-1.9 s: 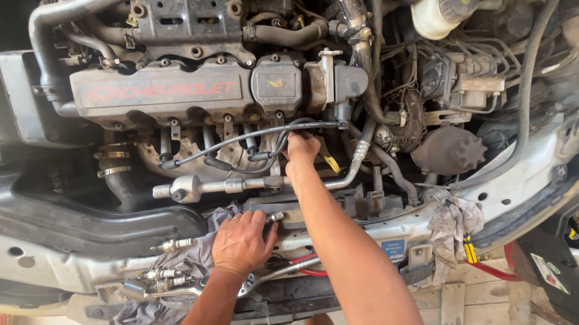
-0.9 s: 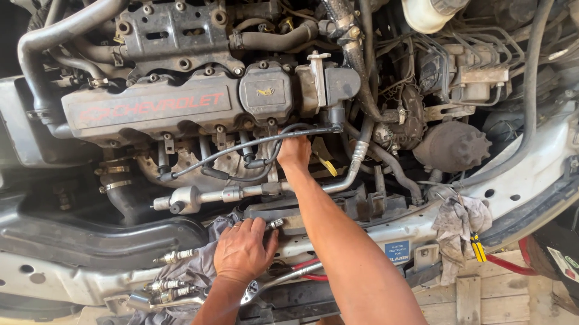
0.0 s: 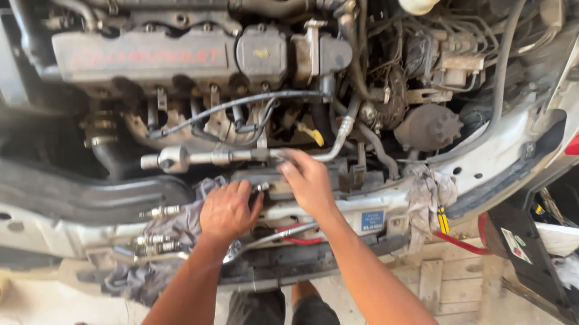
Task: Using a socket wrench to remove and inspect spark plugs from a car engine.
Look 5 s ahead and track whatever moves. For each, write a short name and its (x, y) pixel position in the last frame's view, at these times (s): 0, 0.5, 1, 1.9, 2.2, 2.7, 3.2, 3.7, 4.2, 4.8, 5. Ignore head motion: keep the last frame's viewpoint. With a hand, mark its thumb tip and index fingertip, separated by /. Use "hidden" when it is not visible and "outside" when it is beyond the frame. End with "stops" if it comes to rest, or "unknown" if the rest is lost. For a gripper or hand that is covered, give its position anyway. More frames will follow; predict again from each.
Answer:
long chrome ratchet wrench: (274, 237) (274, 237) (275, 243) (332, 266) (330, 264) (353, 263) (372, 142) (318, 81) (321, 80) (331, 86) (347, 98)
chrome socket extension bar: (259, 188) (252, 186) (199, 225) (255, 218) (272, 209) (294, 209) (300, 165) (284, 126) (283, 121) stops
left hand: (263, 198)/(246, 196) (256, 197)/(242, 196) (213, 224)/(212, 225) (256, 214)/(266, 204) (275, 212)/(283, 210) (300, 221)/(306, 228) (300, 165)/(315, 166) (286, 129)/(295, 129) (285, 127)/(291, 124) (285, 123)/(289, 126) (284, 129)/(287, 132)
right hand: (285, 164)/(282, 153) (314, 239)/(312, 221) (304, 241)/(304, 230) (378, 266)/(381, 270) (381, 263)/(385, 272) (407, 272)/(383, 255) (370, 124)/(370, 122) (304, 73)/(310, 56) (306, 68)/(316, 51) (325, 64)/(342, 49) (369, 65)/(373, 62)

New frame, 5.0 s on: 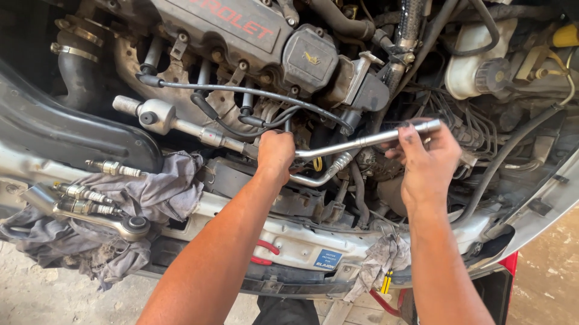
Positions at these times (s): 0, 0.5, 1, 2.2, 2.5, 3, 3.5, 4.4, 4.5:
long chrome ratchet wrench: (364, 142) (355, 158) (348, 160) (355, 158) (364, 140) (290, 115) (354, 126) (364, 143) (362, 145)
left hand: (285, 137)/(284, 140) (289, 134)/(286, 137) (288, 131)/(287, 133) (289, 130)/(296, 136) (290, 130)/(294, 135) (288, 135)/(298, 135) (293, 134)/(298, 138) (292, 134)/(288, 135) (292, 134)/(289, 135)
right hand: (404, 126)/(408, 125) (402, 154)/(412, 150) (328, 172)/(338, 160) (404, 165)/(409, 156) (412, 125)/(418, 116) (282, 64)/(290, 38) (401, 93)/(402, 89) (425, 118)/(419, 121) (424, 122)/(418, 124)

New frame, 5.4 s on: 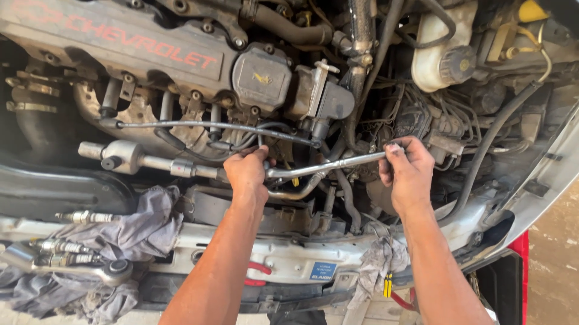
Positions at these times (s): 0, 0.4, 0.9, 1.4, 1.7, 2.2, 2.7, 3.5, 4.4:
long chrome ratchet wrench: (333, 165) (338, 155) (291, 134) (297, 124) (311, 134) (329, 146) (334, 160) (329, 170) (302, 141)
right hand: (391, 145)/(386, 146) (390, 128)/(388, 126) (297, 90)/(297, 85) (310, 79)/(315, 71) (339, 94)/(345, 90) (376, 108)/(372, 109) (390, 134)/(385, 135) (387, 154)/(384, 154) (323, 103)/(322, 96)

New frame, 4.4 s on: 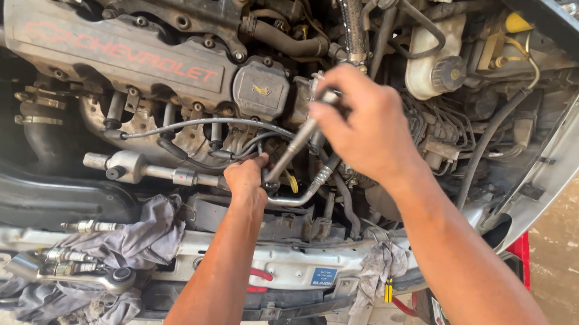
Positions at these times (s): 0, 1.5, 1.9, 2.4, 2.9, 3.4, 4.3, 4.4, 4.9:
long chrome ratchet wrench: (298, 143) (324, 151) (327, 162) (325, 169) (327, 165) (270, 137) (305, 143) (313, 148) (325, 165)
left hand: (267, 156)/(260, 160) (261, 151)/(255, 156) (261, 151)/(258, 155) (260, 152)/(255, 156) (260, 150)/(257, 155) (261, 157)/(257, 159) (259, 151)/(246, 156) stops
right hand: (316, 105)/(316, 99) (372, 116)/(368, 118) (382, 138)/(377, 140) (380, 148)/(378, 150) (381, 141)/(381, 140) (265, 101)/(267, 89) (342, 104)/(344, 104) (355, 112)/(357, 110) (380, 142)/(378, 144)

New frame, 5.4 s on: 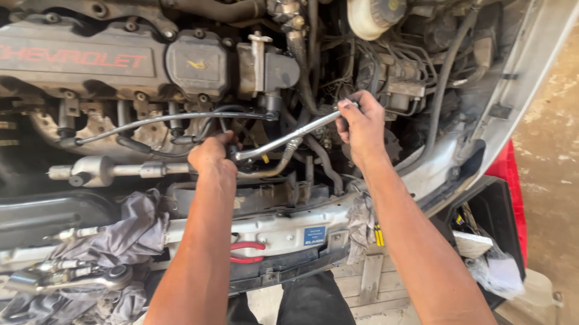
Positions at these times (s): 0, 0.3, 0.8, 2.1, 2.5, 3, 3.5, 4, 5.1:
long chrome ratchet wrench: (293, 135) (293, 134) (286, 116) (269, 119) (286, 130) (257, 116) (264, 151) (196, 314) (233, 270)
chrome socket extension bar: (223, 128) (224, 127) (224, 129) (223, 131) (223, 133) (223, 129) (227, 152) (182, 254) (152, 236)
left hand: (230, 132)/(218, 138) (230, 131)/(220, 138) (232, 135)/(217, 141) (232, 132)/(224, 141) (232, 134)/(221, 142) (229, 133)/(221, 142) (235, 158)/(230, 155) (182, 263)/(182, 246) (153, 253)/(145, 240)
right hand: (342, 102)/(341, 102) (341, 100)/(340, 102) (308, 77)/(306, 84) (274, 70)/(284, 74) (322, 86)/(319, 96) (254, 78)/(257, 70) (249, 142)/(248, 121) (231, 130)/(230, 133) (220, 115)/(217, 108)

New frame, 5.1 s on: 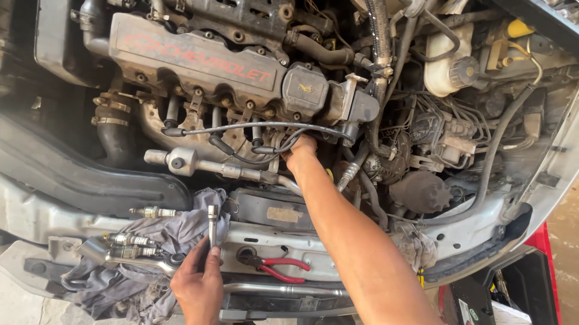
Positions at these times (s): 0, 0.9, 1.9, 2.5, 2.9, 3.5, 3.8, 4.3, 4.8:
long chrome ratchet wrench: (276, 289) (272, 274) (261, 279) stops
chrome socket extension bar: (214, 235) (216, 233) (213, 248) stops
small dirty grey rag: (414, 249) (414, 249) (414, 249) (414, 249) (427, 269) (404, 286) outside outside outside
yellow and black screwdriver: (421, 279) (421, 279) (421, 279) (421, 279) (421, 285) (481, 289) (484, 289) (483, 288) (499, 319)
left hand: (213, 251)/(206, 238) (219, 249)/(207, 238) (226, 319)/(227, 299) (334, 304)/(337, 291) (418, 271)/(409, 238) (384, 299)/(376, 283) outside outside outside
right hand: (289, 139)/(288, 132) (296, 148)/(293, 140) (310, 279)/(314, 260) (439, 301)/(425, 285) (450, 298)/(435, 275) (527, 299)/(483, 267) (493, 302)/(470, 260) (489, 299)/(479, 265) outside

